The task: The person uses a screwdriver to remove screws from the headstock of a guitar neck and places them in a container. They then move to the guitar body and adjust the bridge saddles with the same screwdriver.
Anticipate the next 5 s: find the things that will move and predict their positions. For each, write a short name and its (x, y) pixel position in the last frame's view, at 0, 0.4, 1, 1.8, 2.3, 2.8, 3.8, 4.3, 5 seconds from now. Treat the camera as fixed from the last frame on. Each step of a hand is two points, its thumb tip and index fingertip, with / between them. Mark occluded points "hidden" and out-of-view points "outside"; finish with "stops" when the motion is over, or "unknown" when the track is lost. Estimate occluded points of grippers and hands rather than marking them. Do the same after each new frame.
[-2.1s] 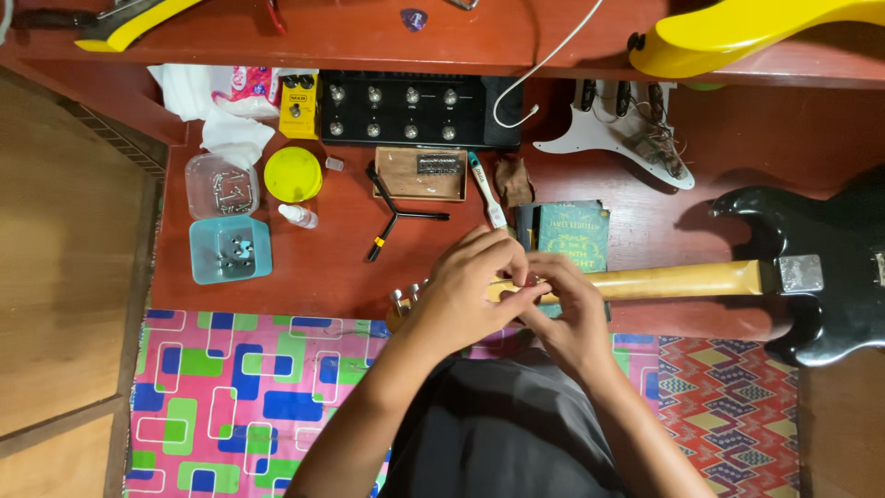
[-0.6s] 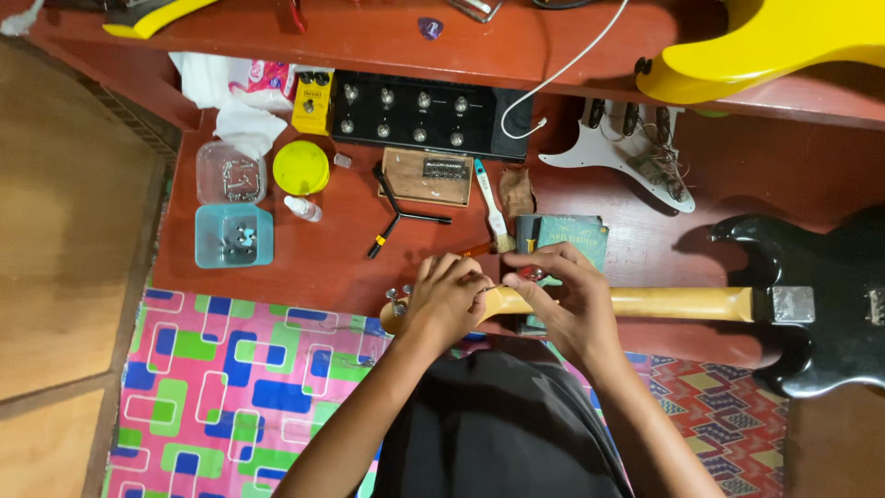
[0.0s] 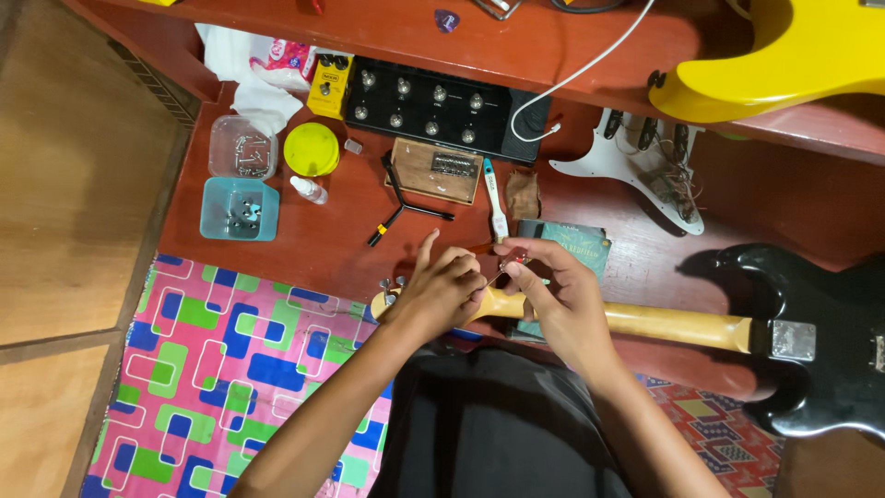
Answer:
red-handled screwdriver: (509, 264) (514, 269) (520, 271) (506, 289) (529, 294) (549, 301) (544, 293) (509, 294) (539, 279)
chrome tuning peg: hidden hidden hidden hidden hidden hidden hidden (463, 292) (500, 247)
left hand: (480, 287)/(475, 289) (483, 292)/(477, 288) (486, 294)/(479, 288) (476, 295)/(477, 292) (473, 300)/(469, 297) (470, 289)/(469, 294) (471, 290)/(469, 294) (474, 282)/(478, 288) (481, 255)/(484, 248)
right hand: (511, 265)/(503, 240) (523, 274)/(506, 255) (517, 277)/(513, 256) (510, 294)/(510, 275) (530, 296)/(530, 277) (554, 306)/(559, 290) (557, 290)/(554, 274) (489, 301)/(479, 278) (507, 272)/(506, 256)

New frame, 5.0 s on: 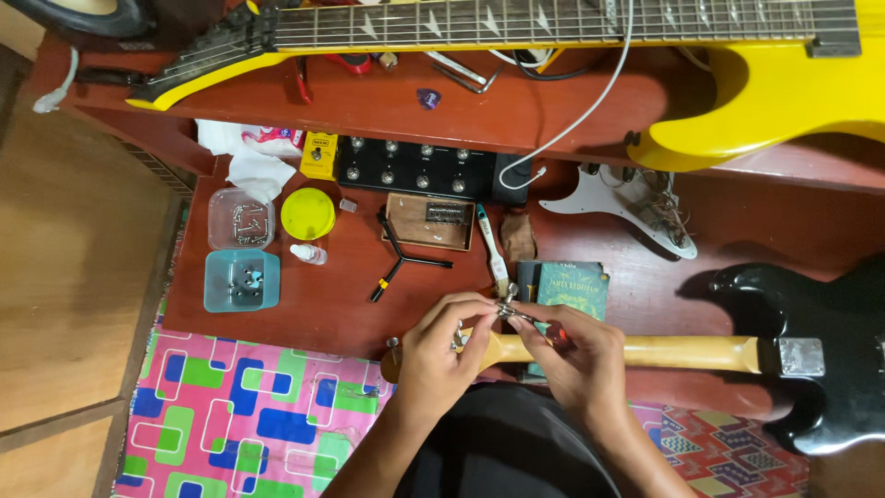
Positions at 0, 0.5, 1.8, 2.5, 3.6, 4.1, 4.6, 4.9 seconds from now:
red-handled screwdriver: (548, 329) (536, 348) (676, 284) (696, 307) (695, 315) (693, 315) (690, 307) (690, 305)
chrome tuning peg: (506, 303) (504, 307) (578, 280) (572, 295) (576, 298) (576, 297) (579, 300) (584, 303)
left hand: (489, 314)/(492, 308) (479, 322)/(483, 315) (583, 277)/(583, 274) (579, 295)/(575, 289) (583, 296)/(574, 293) (584, 296)/(576, 294) (585, 299)/(579, 297) (592, 302)/(584, 302)
right hand: (516, 325)/(513, 309) (511, 327)/(512, 313) (664, 280)/(634, 273) (724, 294)/(689, 319) (728, 305)/(690, 323) (728, 305)/(689, 323) (698, 301)/(675, 303) (681, 309)/(727, 281)

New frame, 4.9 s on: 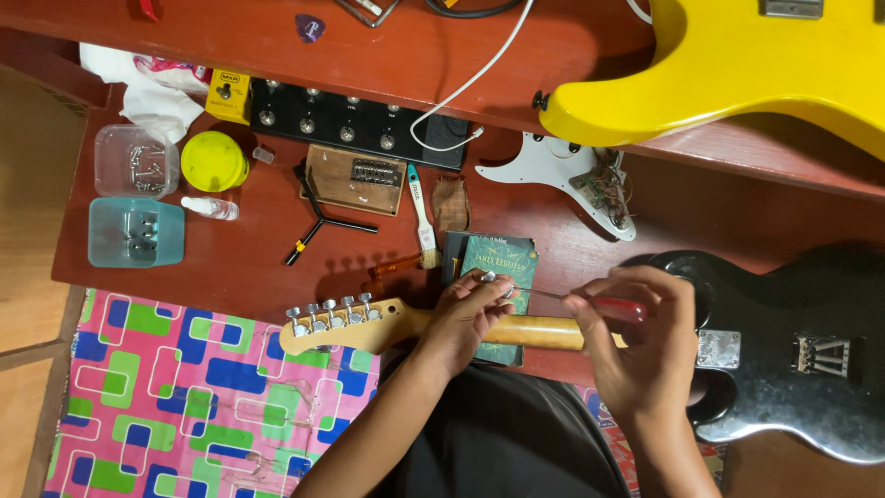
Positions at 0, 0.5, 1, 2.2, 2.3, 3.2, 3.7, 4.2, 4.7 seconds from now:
red-handled screwdriver: (581, 302) (569, 289) (563, 289) (584, 284) (549, 295) (526, 300) (533, 303) (556, 294) (558, 296)
chrome tuning peg: (498, 284) (495, 284) (494, 288) (483, 283) (482, 283) (481, 289) (475, 287) (435, 263) (426, 250)
left hand: (505, 284)/(499, 283) (505, 284)/(493, 286) (509, 283)/(496, 285) (496, 280)/(482, 282) (495, 278)/(481, 280) (498, 288)/(486, 291) (493, 288)/(481, 291) (455, 260)/(445, 261) (442, 251)/(437, 249)
right hand: (572, 305)/(621, 279) (580, 299)/(620, 253) (570, 281)/(575, 259) (585, 273)/(570, 256) (520, 297)/(517, 281) (507, 306)/(505, 295) (507, 309)/(506, 301) (533, 296)/(532, 285) (481, 306)/(482, 293)

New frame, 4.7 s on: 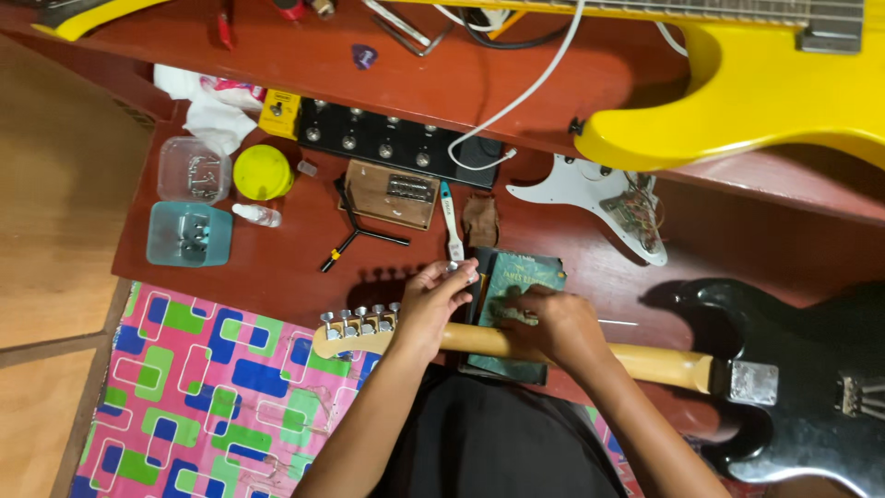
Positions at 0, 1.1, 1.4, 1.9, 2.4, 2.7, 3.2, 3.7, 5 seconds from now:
red-handled screwdriver: (588, 320) (406, 298) (273, 280) (274, 260) (213, 335) (417, 379) (448, 357) (446, 358) (441, 352)
chrome tuning peg: (458, 267) (233, 259) (188, 225) hidden hidden hidden hidden hidden hidden
left hand: (474, 269)/(468, 266) (239, 268)/(249, 258) (193, 237)/(193, 234) (195, 230)/(201, 237) (172, 240)/(164, 234) (320, 342)/(325, 328) (389, 326)/(391, 324) (400, 328)/(399, 323) (399, 327)/(398, 324)
right hand: (509, 325)/(511, 312) (369, 288)/(377, 285) (205, 252)/(215, 240) (232, 238)/(238, 236) (205, 322)/(231, 299) (432, 370)/(423, 377) (456, 350)/(459, 357) (447, 344)/(442, 358) (437, 341)/(440, 354)

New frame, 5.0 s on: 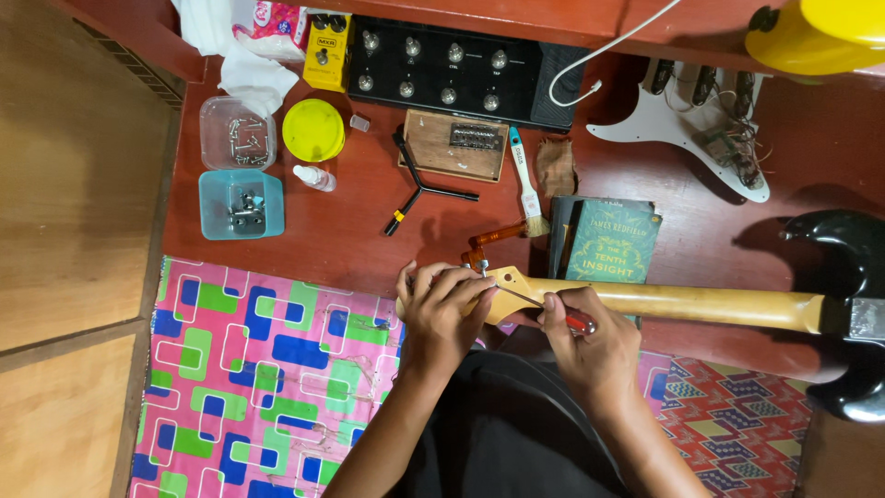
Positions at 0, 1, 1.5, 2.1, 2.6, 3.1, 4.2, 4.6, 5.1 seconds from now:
red-handled screwdriver: (553, 310) (526, 284) (522, 282) (522, 285) (523, 296) (510, 286) (504, 281) (493, 276) (483, 287)
left hand: (493, 287)/(492, 283) (549, 291)/(535, 277) (548, 293)/(549, 262) (530, 302)/(523, 283) (542, 316)/(526, 294) (533, 315)/(536, 290) (522, 305)/(513, 271) (513, 290)/(491, 270) (507, 295)/(477, 282)
right hand: (549, 298)/(550, 312) (514, 293)/(532, 276) (516, 287)/(519, 264) (516, 299)/(515, 276) (514, 299)/(516, 284) (513, 290)/(521, 263) (499, 292)/(506, 256) (513, 302)/(506, 251) (500, 294)/(517, 293)

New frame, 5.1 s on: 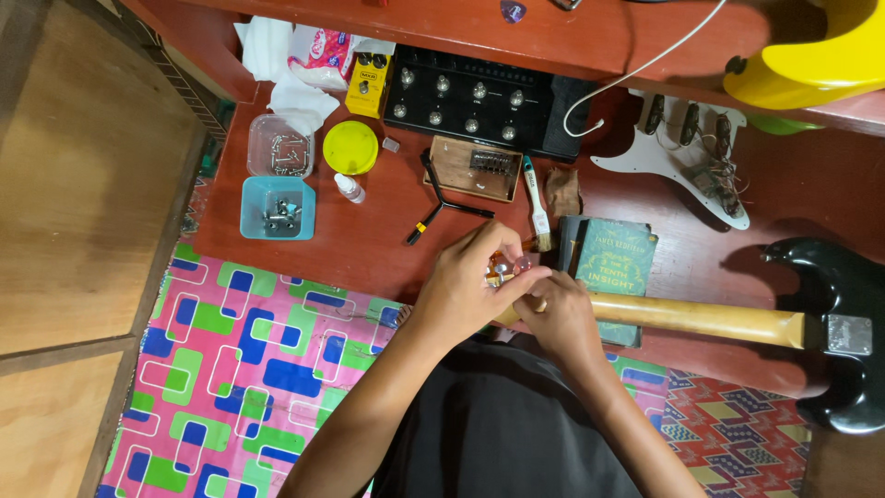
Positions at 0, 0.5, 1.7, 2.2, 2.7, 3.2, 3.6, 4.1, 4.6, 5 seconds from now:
red-handled screwdriver: (520, 266) (518, 264) (392, 270) (178, 230) (185, 247) (317, 302) (370, 310) (276, 279) (185, 307) (162, 245)
chrome tuning peg: (502, 274) (502, 274) (502, 274) (502, 274) (502, 274) (510, 281) (520, 281) (276, 225) (291, 208) hidden
left hand: (540, 274)/(515, 260) (536, 274)/(512, 256) (377, 247)/(359, 237) (174, 223)/(181, 221) (198, 228)/(214, 232) (344, 292)/(351, 301) (401, 297)/(405, 303) (295, 263)/(293, 275) (256, 257)/(250, 234) (171, 234)/(204, 245)
right hand: (515, 301)/(530, 300) (514, 301)/(530, 298) (533, 290)/(532, 285) (298, 210)/(301, 205) (341, 255)/(347, 223) (485, 289)/(508, 272) (502, 284)/(520, 295) (277, 232)/(284, 227) (294, 205)/(299, 206) (267, 269)/(247, 249)

